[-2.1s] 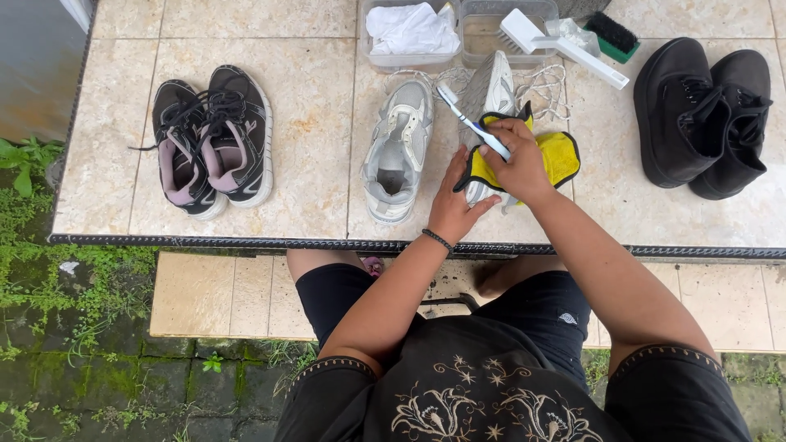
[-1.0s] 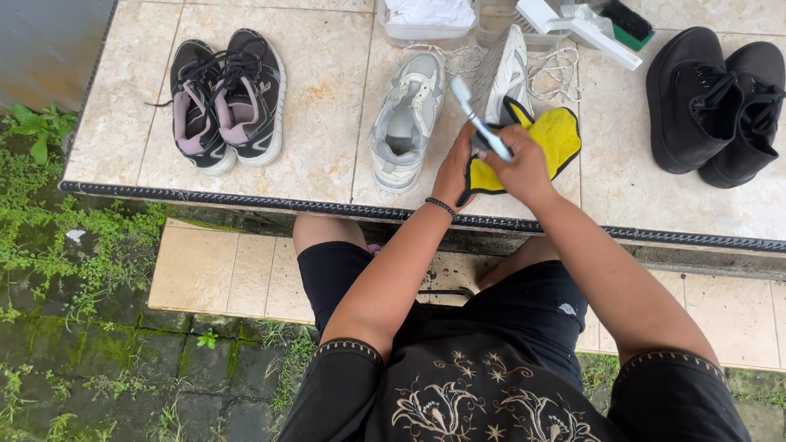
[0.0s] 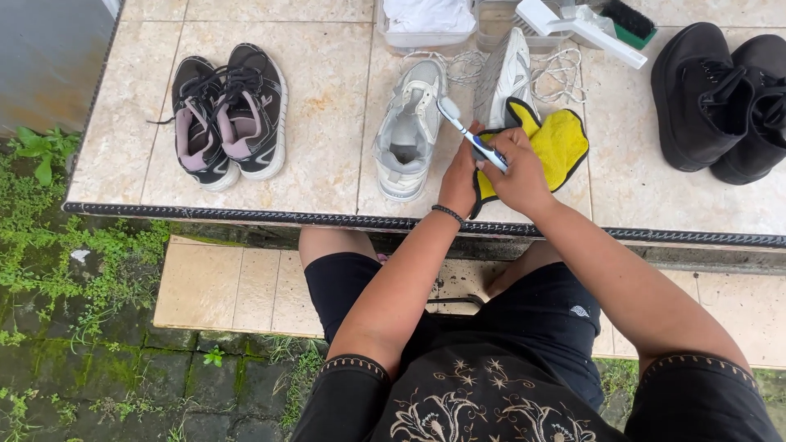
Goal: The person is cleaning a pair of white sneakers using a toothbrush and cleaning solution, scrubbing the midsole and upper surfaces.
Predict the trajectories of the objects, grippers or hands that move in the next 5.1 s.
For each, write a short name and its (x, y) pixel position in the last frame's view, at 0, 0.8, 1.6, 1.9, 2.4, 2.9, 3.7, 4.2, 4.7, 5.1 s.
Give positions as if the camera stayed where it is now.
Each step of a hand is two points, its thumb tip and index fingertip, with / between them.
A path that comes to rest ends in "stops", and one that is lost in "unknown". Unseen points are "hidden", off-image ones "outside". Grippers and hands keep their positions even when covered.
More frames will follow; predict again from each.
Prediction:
white and grey sneaker: (504, 101) (506, 101) (505, 104) (506, 103) (504, 103) (506, 99) (507, 103) (491, 123) (489, 119) (497, 127)
blue and white toothbrush: (472, 136) (509, 91) (481, 85) (495, 101) (485, 84) (491, 90) (489, 153) (574, 112) (511, 99) (588, 55)
yellow cloth with black trim: (538, 150) (532, 146) (539, 121) (543, 130) (544, 128) (549, 134) (549, 159) (544, 167) (556, 148) (540, 135)
left hand: (489, 164)/(475, 125) (500, 175)/(479, 125) (510, 173)/(477, 127) (512, 171)/(479, 126) (512, 172)/(478, 130) (512, 173)/(477, 124) (494, 171)/(476, 123) (488, 171)/(441, 146) (520, 184)/(494, 138) (510, 191)/(487, 164)
right hand: (483, 160)/(484, 153) (503, 124)/(507, 121) (493, 114)/(499, 83) (506, 129)/(505, 114) (499, 111)/(498, 98) (500, 120)/(500, 115) (506, 177)/(502, 165) (538, 149)/(543, 131) (502, 128)/(501, 132) (560, 98)/(556, 99)

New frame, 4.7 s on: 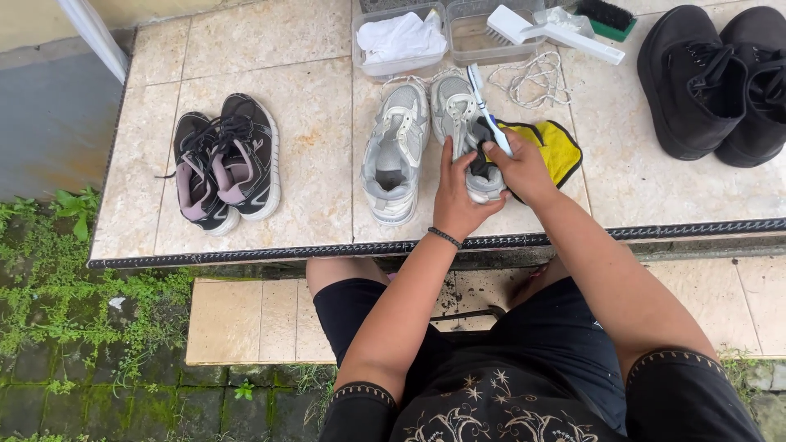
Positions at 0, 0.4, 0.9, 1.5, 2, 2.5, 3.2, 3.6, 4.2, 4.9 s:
blue and white toothbrush: (488, 112) (560, 57) (461, 101) (453, 97) (449, 88) (451, 87) (451, 82) (481, 97) (531, 104) (509, 128)
yellow cloth with black trim: (540, 153) (525, 142) (533, 139) (537, 135) (538, 135) (537, 135) (537, 136) (545, 151) (535, 173) (545, 172)
left hand: (509, 194)/(475, 153) (499, 203)/(471, 179) (498, 204)/(471, 178) (498, 204)/(472, 177) (498, 204)/(473, 177) (499, 205)/(473, 176) (510, 189)/(495, 171) (494, 183)/(486, 184) (489, 185)/(481, 188) (488, 187)/(479, 188)
right hand: (483, 141)/(483, 145) (539, 102)/(535, 104) (479, 121)/(481, 121) (473, 116)/(473, 110) (464, 108)/(469, 102) (463, 106)/(464, 97) (467, 102)/(467, 93) (495, 129)/(496, 110) (514, 138)/(514, 152) (495, 163)/(502, 137)

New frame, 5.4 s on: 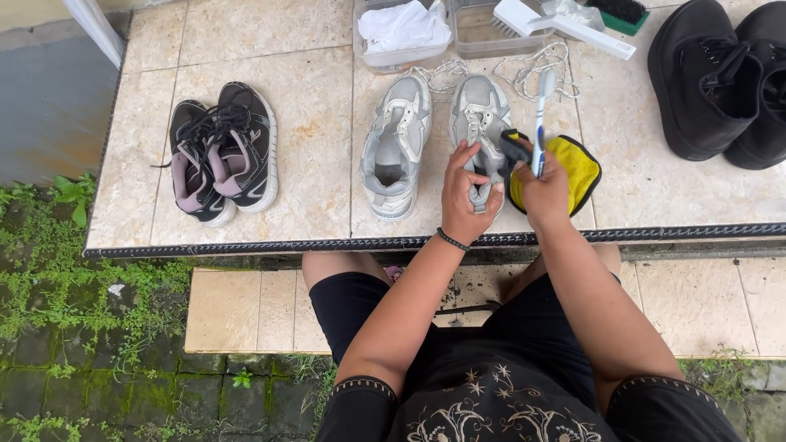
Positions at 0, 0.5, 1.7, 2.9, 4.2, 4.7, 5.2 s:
blue and white toothbrush: (540, 123) (560, 114) (567, 123) (576, 73) (505, 120) (509, 115) (510, 109)
yellow cloth with black trim: (558, 171) (563, 169) (567, 171) (536, 179) stops
left hand: (500, 183)/(486, 182) (468, 167)/(474, 134) (459, 94)/(468, 85) (462, 126)/(458, 105) (456, 133)/(436, 119) (442, 131)/(451, 141) (435, 132)/(446, 144)
right hand: (517, 165)/(515, 147) (499, 151)/(523, 130) (508, 154)/(530, 135) (553, 105)/(546, 98) (533, 141)/(536, 124) (543, 94)/(533, 103) (544, 98)/(539, 102)

